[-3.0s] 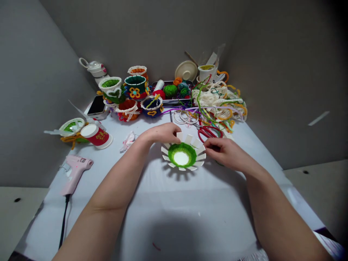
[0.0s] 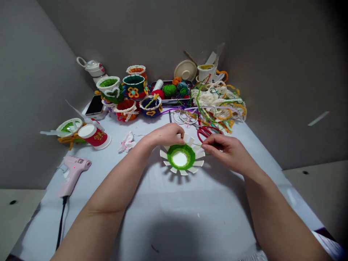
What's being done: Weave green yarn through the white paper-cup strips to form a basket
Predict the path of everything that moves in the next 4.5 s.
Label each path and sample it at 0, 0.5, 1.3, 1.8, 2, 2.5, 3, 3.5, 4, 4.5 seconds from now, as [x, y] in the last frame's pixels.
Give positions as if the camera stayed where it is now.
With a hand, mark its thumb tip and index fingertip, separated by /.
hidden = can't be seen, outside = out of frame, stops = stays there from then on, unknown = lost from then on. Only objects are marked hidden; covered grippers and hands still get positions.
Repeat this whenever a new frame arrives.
left hand: [183, 143]/[181, 143] [182, 144]/[188, 140] [184, 142]/[181, 142] [184, 142]/[181, 142] [182, 138]/[179, 139] [178, 139]/[181, 137] [184, 147]/[183, 145] [183, 141]/[180, 142] [179, 139]/[176, 139] [184, 143]/[188, 140]
right hand: [204, 147]/[203, 149] [200, 151]/[196, 153] [202, 144]/[201, 147] [202, 147]/[203, 150] [203, 146]/[204, 148] [198, 149]/[196, 152] [195, 149]/[195, 153] [203, 143]/[202, 145] [203, 147]/[201, 150] [196, 151]/[195, 154]

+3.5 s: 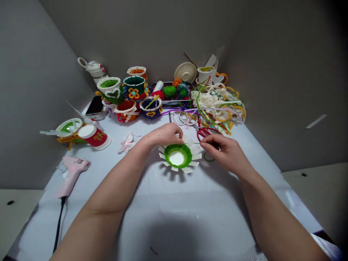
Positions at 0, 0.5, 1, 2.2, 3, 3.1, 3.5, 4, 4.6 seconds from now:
left hand: [183, 142]/[180, 143] [179, 140]/[176, 140] [184, 144]/[187, 141] [180, 141]/[180, 141] [184, 148]/[184, 144] [182, 149]/[182, 146] [182, 144]/[179, 145] [180, 138]/[176, 139] [180, 139]/[176, 140]
right hand: [202, 144]/[201, 146] [203, 148]/[201, 151] [196, 152]/[194, 155] [202, 149]/[202, 151] [194, 155]/[190, 157] [193, 155]/[190, 158] [195, 153]/[191, 156] [201, 146]/[200, 149] [201, 149]/[200, 152]

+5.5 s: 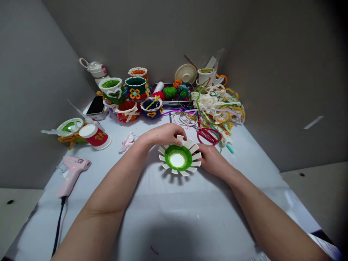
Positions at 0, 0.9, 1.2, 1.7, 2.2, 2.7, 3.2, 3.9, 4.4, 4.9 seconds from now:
left hand: [181, 145]/[186, 142] [182, 140]/[180, 141] [182, 140]/[180, 141] [182, 140]/[179, 141] [175, 142]/[177, 143] [187, 145]/[184, 145] [185, 144]/[182, 145] [181, 142]/[179, 142] [176, 143]/[180, 142] [185, 148]/[185, 147]
right hand: [195, 156]/[192, 159] [203, 143]/[203, 145] [201, 145]/[200, 146] [202, 147]/[201, 149] [198, 153]/[194, 156] [197, 152]/[194, 156] [200, 146]/[199, 150] [203, 147]/[202, 151] [195, 154]/[190, 155] [194, 154]/[190, 158]

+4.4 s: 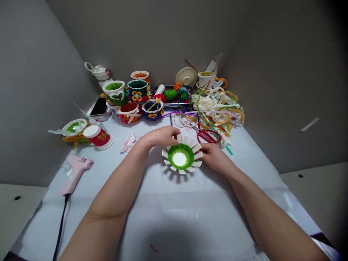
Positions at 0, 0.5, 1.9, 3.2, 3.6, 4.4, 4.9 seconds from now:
left hand: [177, 143]/[180, 143] [185, 148]/[185, 148] [177, 141]/[178, 141] [182, 144]/[179, 145] [180, 143]/[177, 143] [185, 147]/[186, 145] [181, 140]/[179, 141]
right hand: [194, 154]/[190, 156] [194, 154]/[190, 158] [197, 153]/[195, 157] [200, 144]/[201, 148] [204, 147]/[202, 150] [196, 157]/[190, 157] [201, 144]/[201, 146]

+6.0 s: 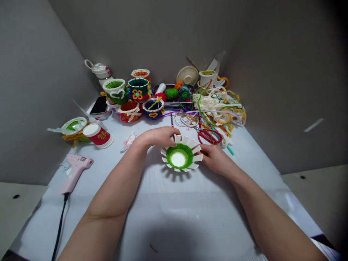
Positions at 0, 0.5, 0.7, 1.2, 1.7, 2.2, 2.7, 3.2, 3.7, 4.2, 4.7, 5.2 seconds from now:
slit white paper cup with green weaving: [180, 155] [179, 156] [180, 152] [180, 154] [180, 155] [177, 148] [178, 154] [178, 157] [180, 155] [181, 152] [181, 155] [181, 157]
green yarn strand: hidden hidden hidden [199, 144] [197, 148] [195, 155] [196, 151] [196, 148] [197, 144] [199, 150] [198, 149] [197, 147]
left hand: [175, 145]/[180, 142] [185, 146]/[184, 146] [184, 143]/[184, 143] [184, 142]/[183, 144] [185, 143]/[183, 144] [179, 136]/[176, 137] [184, 146]/[190, 136] [181, 144]/[178, 145] [183, 143]/[179, 144] [179, 142]/[177, 142] [186, 145]/[190, 138] [184, 146]/[180, 148]
right hand: [196, 154]/[193, 157] [195, 154]/[191, 157] [197, 151]/[191, 152] [203, 145]/[206, 151] [202, 150]/[201, 153] [199, 155]/[199, 159] [193, 155]/[193, 159] [193, 154]/[193, 158] [202, 145]/[202, 149] [203, 153]/[201, 157] [197, 156]/[194, 159] [198, 151]/[196, 155]

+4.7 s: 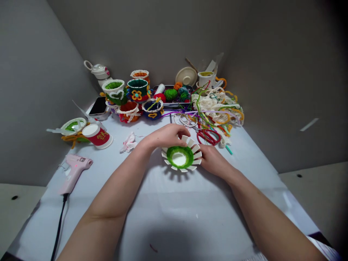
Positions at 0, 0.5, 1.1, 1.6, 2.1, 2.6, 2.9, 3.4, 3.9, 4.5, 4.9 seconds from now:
slit white paper cup with green weaving: [181, 155] [180, 157] [180, 157] [180, 156] [179, 159] [178, 155] [178, 154] [177, 157] [176, 162] [178, 155] [179, 153]
left hand: [185, 144]/[189, 138] [184, 146]/[180, 148] [184, 145]/[179, 146] [177, 144]/[177, 145] [186, 149]/[184, 149] [182, 143]/[180, 144] [182, 142]/[179, 143] [179, 146]/[182, 142] [184, 151]/[182, 150] [184, 143]/[180, 145] [178, 142]/[176, 143]
right hand: [196, 156]/[193, 159] [197, 151]/[196, 155] [200, 150]/[199, 152] [196, 152]/[195, 156] [193, 154]/[192, 157] [204, 144]/[204, 147] [203, 148]/[201, 152] [194, 154]/[192, 159] [193, 153]/[193, 158] [201, 147]/[200, 149] [200, 153]/[199, 158]

